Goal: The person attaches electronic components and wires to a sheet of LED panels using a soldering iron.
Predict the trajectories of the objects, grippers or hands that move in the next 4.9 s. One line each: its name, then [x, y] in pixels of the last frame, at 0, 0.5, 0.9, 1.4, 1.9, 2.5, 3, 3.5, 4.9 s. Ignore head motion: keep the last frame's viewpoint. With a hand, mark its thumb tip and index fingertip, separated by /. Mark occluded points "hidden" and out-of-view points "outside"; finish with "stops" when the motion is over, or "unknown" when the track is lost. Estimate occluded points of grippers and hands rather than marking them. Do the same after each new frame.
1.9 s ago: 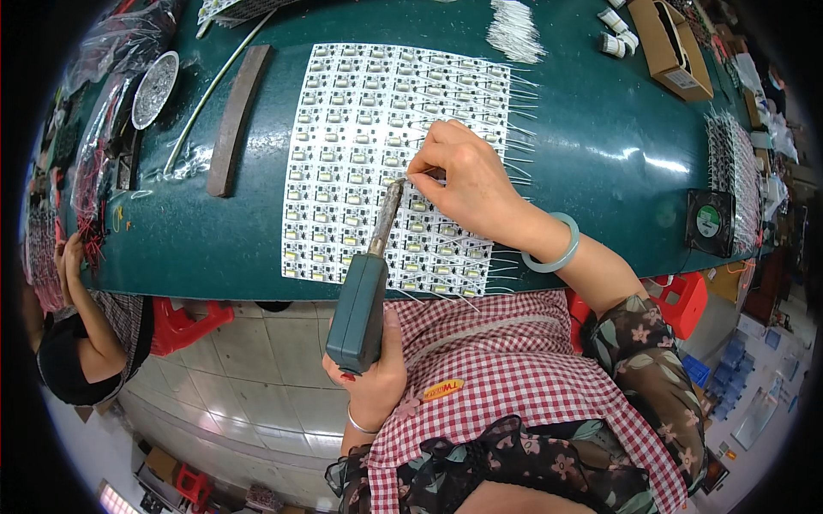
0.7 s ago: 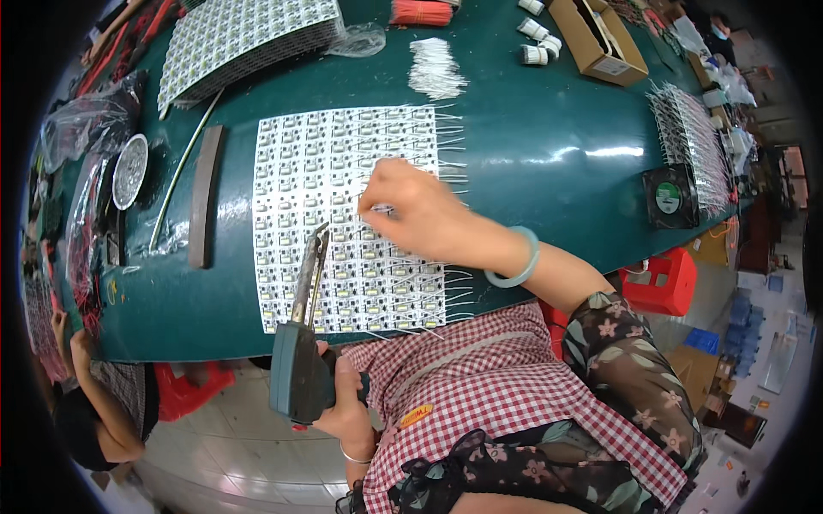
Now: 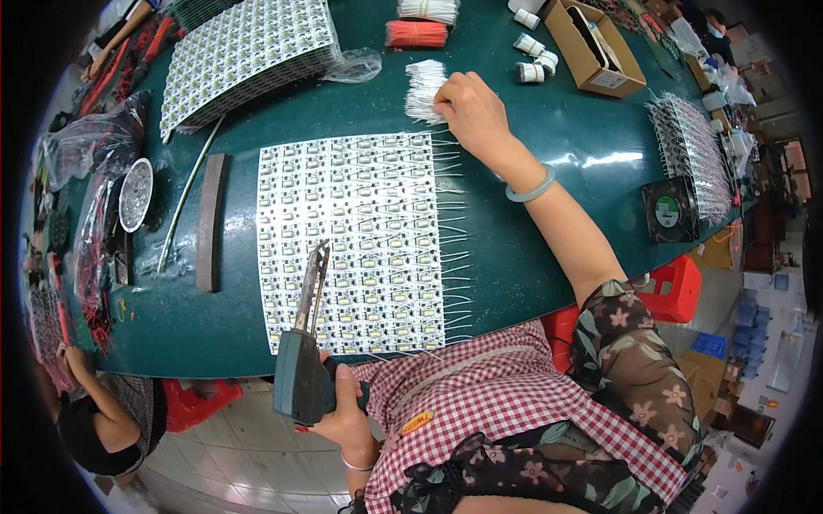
teal soldering gun: [301, 359] [299, 359] [306, 361] [323, 368] [333, 367] [328, 372] [326, 373] [327, 377] [330, 381]
small bunch of short white wires: [437, 103] [434, 104] [366, 249] [367, 269] [367, 268] [366, 267] [374, 267] [366, 271] [365, 271]
left hand: [338, 368]/[312, 353] [336, 366]/[309, 355] [343, 370]/[315, 353] [355, 379]/[334, 368] [358, 381]/[335, 369] [355, 381]/[339, 374] [354, 382]/[337, 375] [356, 386]/[339, 379] [357, 394]/[330, 381]
right hand: [438, 104]/[441, 103] [435, 104]/[440, 97] [380, 252]/[375, 246] [383, 268]/[380, 270] [381, 270]/[383, 272] [377, 268]/[378, 268] [404, 275]/[384, 271] [396, 272]/[376, 271] [392, 272]/[377, 270]

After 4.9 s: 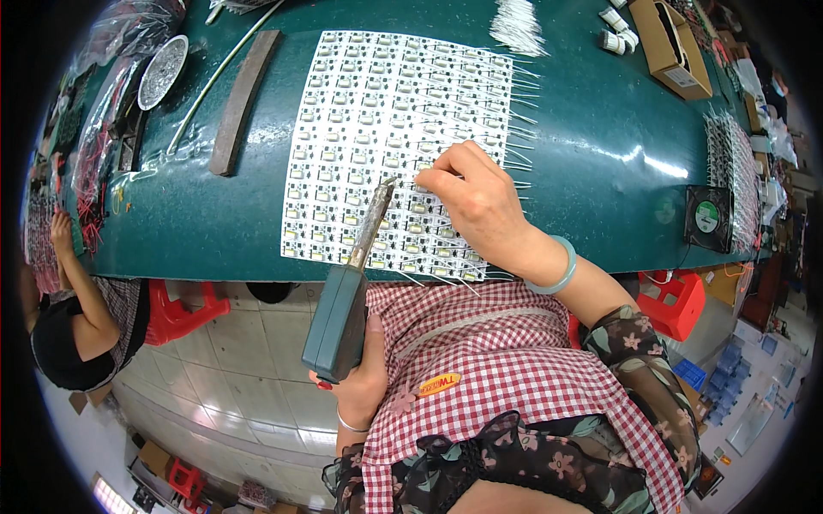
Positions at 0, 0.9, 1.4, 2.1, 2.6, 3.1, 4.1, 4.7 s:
small bunch of short white wires: [414, 180] [412, 192] [411, 192] [411, 192] [412, 192] [440, 199] [409, 199] [414, 207]
left hand: [368, 322]/[340, 301] [375, 317]/[361, 309] [374, 318]/[360, 310] [376, 316]/[361, 309] [366, 326]/[343, 310] [368, 326]/[341, 307] [376, 326]/[360, 317] [376, 334]/[348, 317]
right hand: [443, 188]/[429, 181] [428, 200]/[425, 198] [432, 203]/[426, 197] [433, 207]/[427, 201] [426, 200]/[422, 196] [464, 212]/[448, 200] [435, 200]/[426, 199] unknown

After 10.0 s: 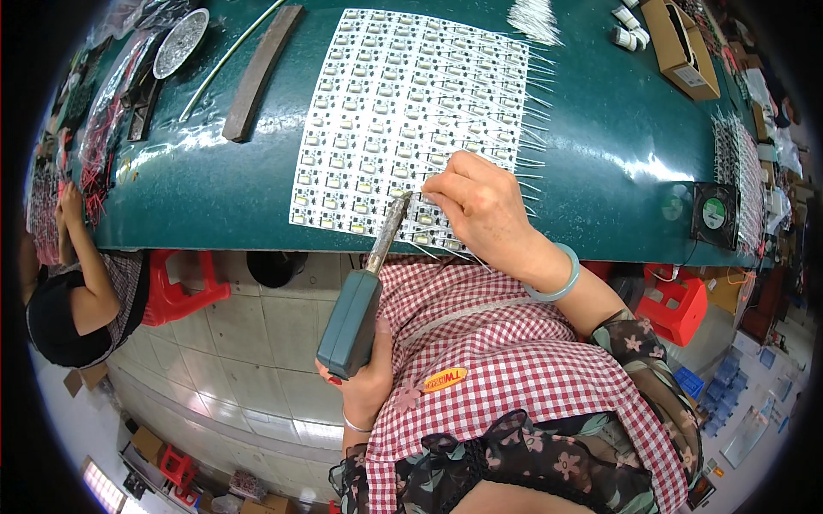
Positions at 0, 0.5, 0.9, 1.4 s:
teal soldering gun: [356, 305] [347, 312] [335, 312] [350, 310]
small bunch of short white wires: [430, 191] [440, 191] [449, 192] [419, 201]
left hand: [382, 322]/[363, 307] [377, 330]/[351, 308] [372, 330]/[333, 307] [380, 333]/[349, 309]

